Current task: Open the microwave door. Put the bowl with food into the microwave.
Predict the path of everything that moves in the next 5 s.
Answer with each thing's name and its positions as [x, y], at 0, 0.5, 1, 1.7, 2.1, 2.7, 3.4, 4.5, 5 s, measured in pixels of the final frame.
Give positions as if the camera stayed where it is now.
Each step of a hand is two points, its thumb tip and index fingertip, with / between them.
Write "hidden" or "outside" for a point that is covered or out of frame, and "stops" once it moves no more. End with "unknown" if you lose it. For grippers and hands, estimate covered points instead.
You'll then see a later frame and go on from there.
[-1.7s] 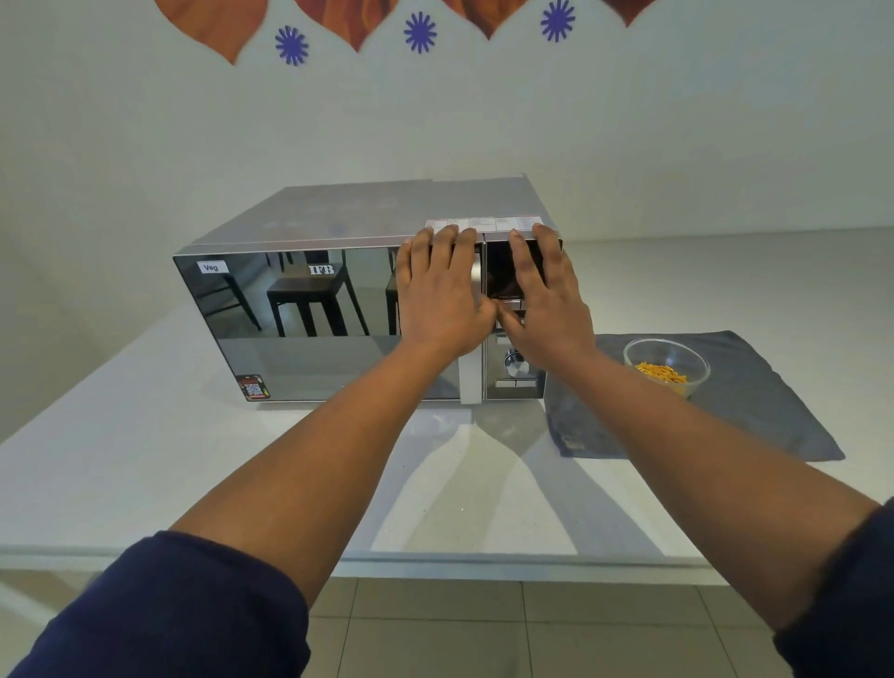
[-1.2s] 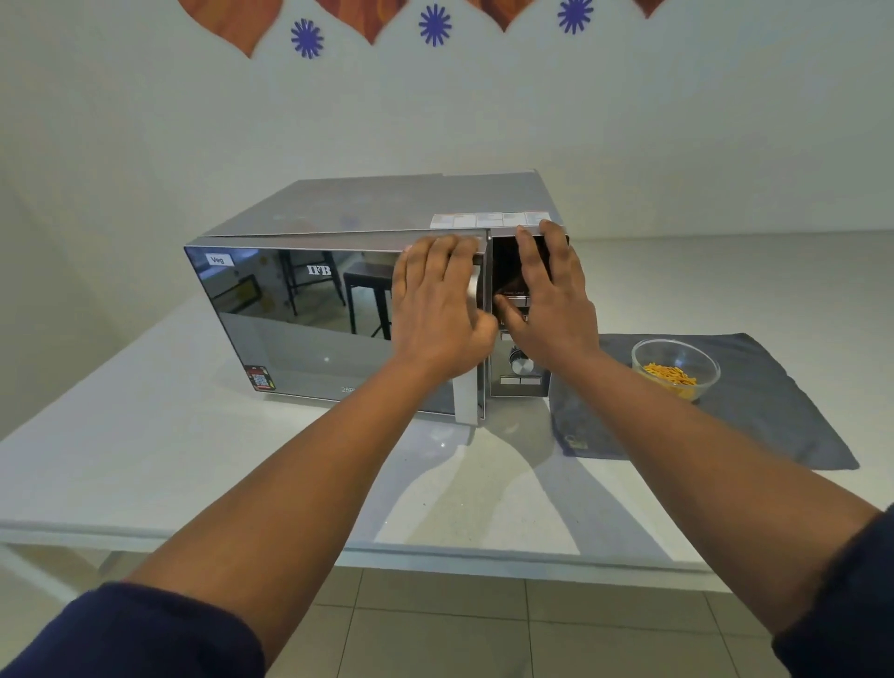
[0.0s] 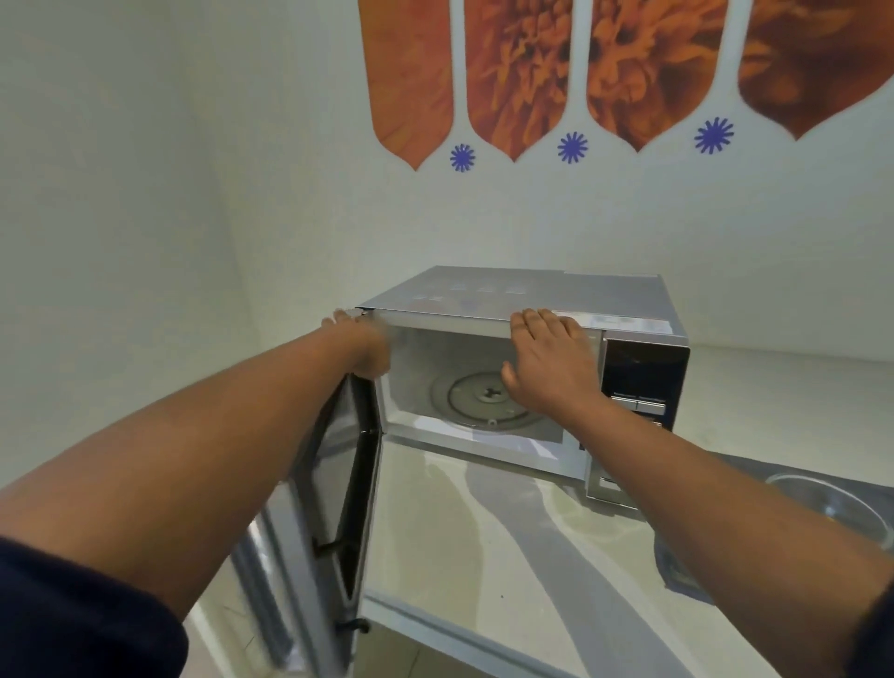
mirrored microwave door: [328, 503] [261, 472] [247, 462] [254, 449] stops
glass bowl with yellow food: [827, 512] [827, 512] [827, 512] [827, 512] [827, 512] [827, 512] [813, 535] [510, 490] [477, 395]
left hand: [355, 352]/[355, 308] [313, 350]/[317, 341] [295, 351]/[313, 330] [551, 359]/[568, 307] [743, 416]/[769, 348] [763, 470]/[769, 473] [767, 492]/[782, 489] [481, 460]/[488, 449] [451, 377]/[465, 374]
right hand: [507, 362]/[522, 315] [509, 362]/[523, 322] [510, 363]/[523, 320] [630, 387]/[653, 320] [837, 440]/[893, 390] [891, 524]/[865, 520] [873, 542]/[832, 532] [546, 482]/[547, 470] [507, 386]/[495, 388]

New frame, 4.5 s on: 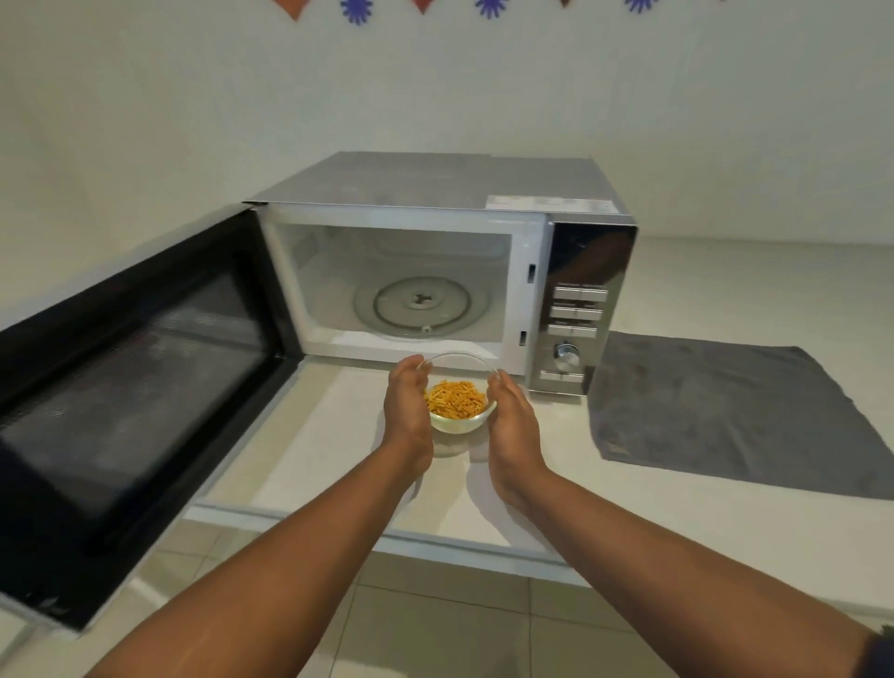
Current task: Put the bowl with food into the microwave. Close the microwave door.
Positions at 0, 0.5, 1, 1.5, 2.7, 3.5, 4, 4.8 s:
mirrored microwave door: [140, 398] [140, 398] [140, 398] [140, 398] [140, 398] [168, 406] [260, 420] [384, 338]
glass bowl with yellow food: [457, 396] [411, 302] [417, 283] [420, 288] [420, 284] [420, 284] [420, 284] hidden
left hand: [423, 370]/[428, 358] [377, 284]/[393, 279] [398, 264]/[397, 275] [398, 267]/[402, 274] [354, 263]/[347, 256] [240, 276]/[221, 266] [276, 228]/[268, 240] [388, 200]/[379, 197]
right hand: [492, 382]/[490, 370] [441, 289]/[428, 293] [443, 270]/[441, 272] [445, 270]/[436, 274] [441, 257]/[437, 227] [501, 239]/[513, 208] [503, 234]/[513, 209] [511, 199]/[513, 233]

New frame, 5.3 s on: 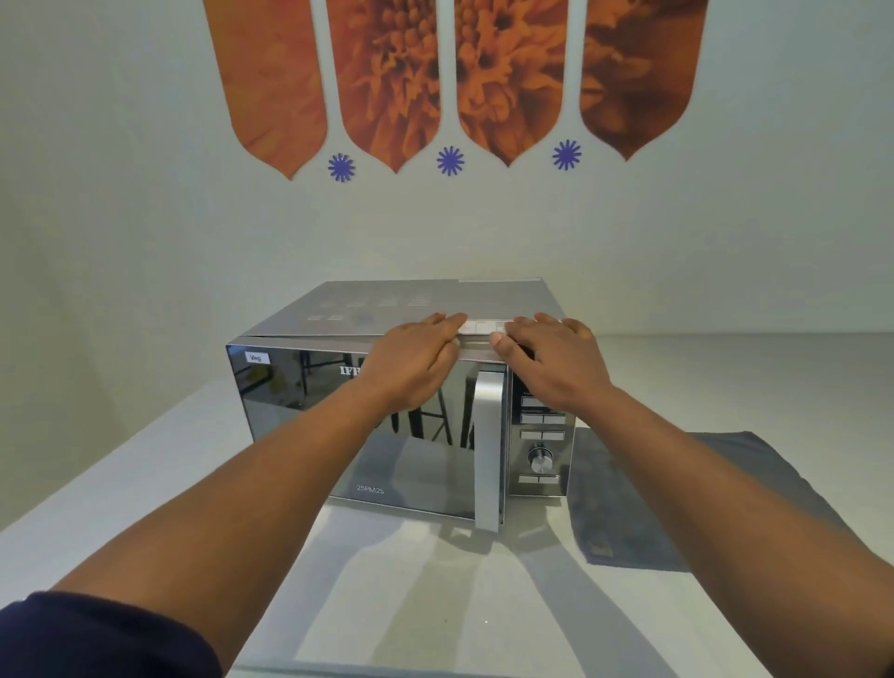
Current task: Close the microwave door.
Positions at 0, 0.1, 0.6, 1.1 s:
left hand: [456, 338]/[460, 314] [480, 343]/[478, 324] [488, 345]/[494, 325] [487, 340]/[491, 319]

